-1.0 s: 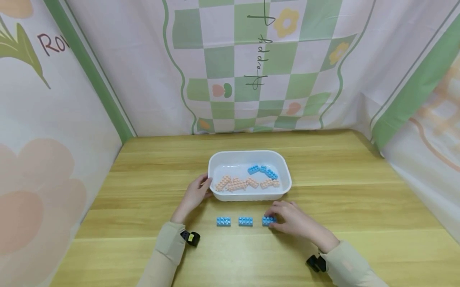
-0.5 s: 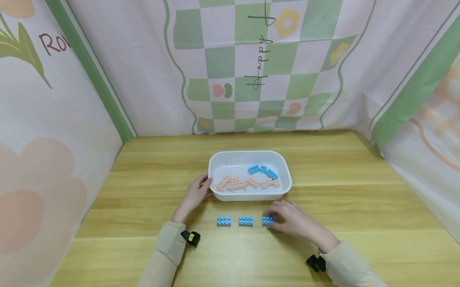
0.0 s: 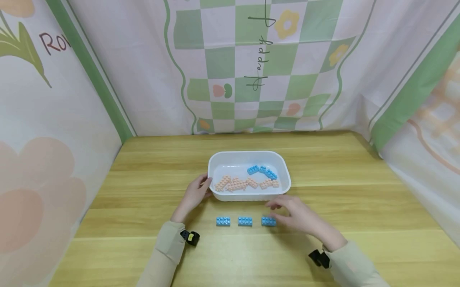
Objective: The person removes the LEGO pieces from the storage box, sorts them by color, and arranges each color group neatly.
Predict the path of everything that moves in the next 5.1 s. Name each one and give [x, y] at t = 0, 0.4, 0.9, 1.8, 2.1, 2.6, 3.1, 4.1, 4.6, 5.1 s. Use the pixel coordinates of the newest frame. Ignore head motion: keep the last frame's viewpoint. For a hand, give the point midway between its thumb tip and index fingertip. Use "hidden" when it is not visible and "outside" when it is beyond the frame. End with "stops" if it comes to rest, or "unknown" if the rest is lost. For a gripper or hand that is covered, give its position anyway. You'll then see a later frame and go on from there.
blue 2x4 LEGO brick: [271, 175] [271, 175] [271, 175] [271, 175] [271, 175] [271, 175] [269, 172] [268, 173] [269, 170] [267, 166]
right hand: [277, 211] [283, 196] [288, 181] [279, 168] [277, 169] [275, 171] [277, 172] [275, 174] [274, 170] [272, 166]

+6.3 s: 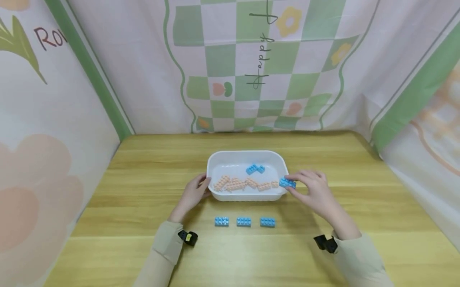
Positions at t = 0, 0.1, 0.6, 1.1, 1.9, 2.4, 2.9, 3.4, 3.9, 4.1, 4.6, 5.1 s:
blue 2x4 LEGO brick: [287, 183] [290, 187] [296, 208] [297, 217] [294, 222] stops
right hand: [295, 184] [297, 188] [304, 208] [303, 219] [300, 224] [298, 225] [298, 224] [297, 222] [303, 196] [297, 186] [279, 171] [271, 168]

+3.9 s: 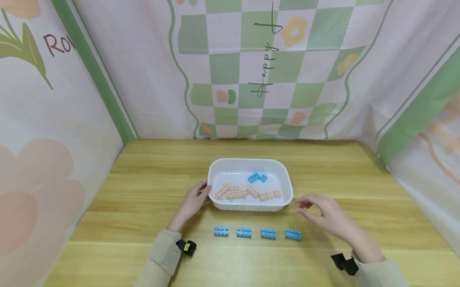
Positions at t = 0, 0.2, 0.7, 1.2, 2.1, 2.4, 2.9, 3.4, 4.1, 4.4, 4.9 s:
small square blue LEGO brick: [263, 178] [263, 178] [263, 178] [263, 178] [264, 175] [264, 176] [265, 177] [264, 177] [265, 176] [275, 179] [300, 198]
right hand: [305, 208] [300, 197] [282, 180] [273, 176] [271, 177] [271, 178] [270, 178] [270, 178] [273, 176] [283, 180] [307, 198]

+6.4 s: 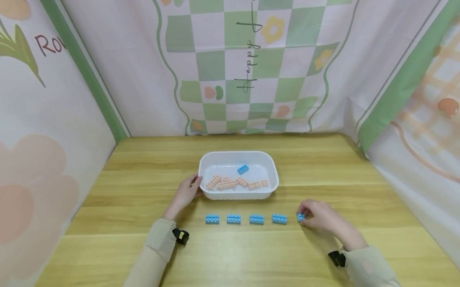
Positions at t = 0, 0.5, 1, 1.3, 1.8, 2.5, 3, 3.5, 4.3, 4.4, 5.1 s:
right hand: [308, 220] [306, 219] [299, 193] [278, 173] [258, 166] [254, 170] [254, 172] [254, 173] [255, 169] [255, 168] [261, 171]

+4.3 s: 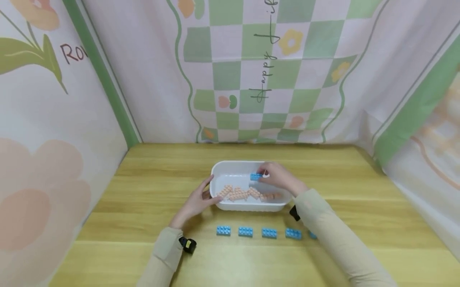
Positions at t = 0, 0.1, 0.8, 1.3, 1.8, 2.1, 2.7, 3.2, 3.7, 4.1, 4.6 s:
blue 2x4 LEGO brick: [257, 177] [257, 176] [265, 179] [277, 186] [295, 197] [307, 205] [321, 220] [331, 230] stops
right hand: [267, 178] [268, 178] [275, 182] [287, 188] [305, 199] [317, 208] [332, 223] [343, 234] [343, 235] [342, 235] [331, 209]

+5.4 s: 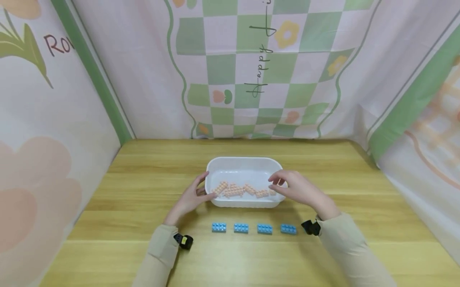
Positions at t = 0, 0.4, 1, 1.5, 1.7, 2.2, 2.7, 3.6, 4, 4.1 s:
peach LEGO brick: [249, 190] [249, 190] [248, 188] [247, 188] [247, 188] [249, 186] [252, 181] [251, 196] [236, 221] [230, 228]
right hand: [279, 185] [267, 185] [259, 189] [259, 190] [260, 191] [261, 188] [263, 183] [260, 197] [246, 224] [241, 230]

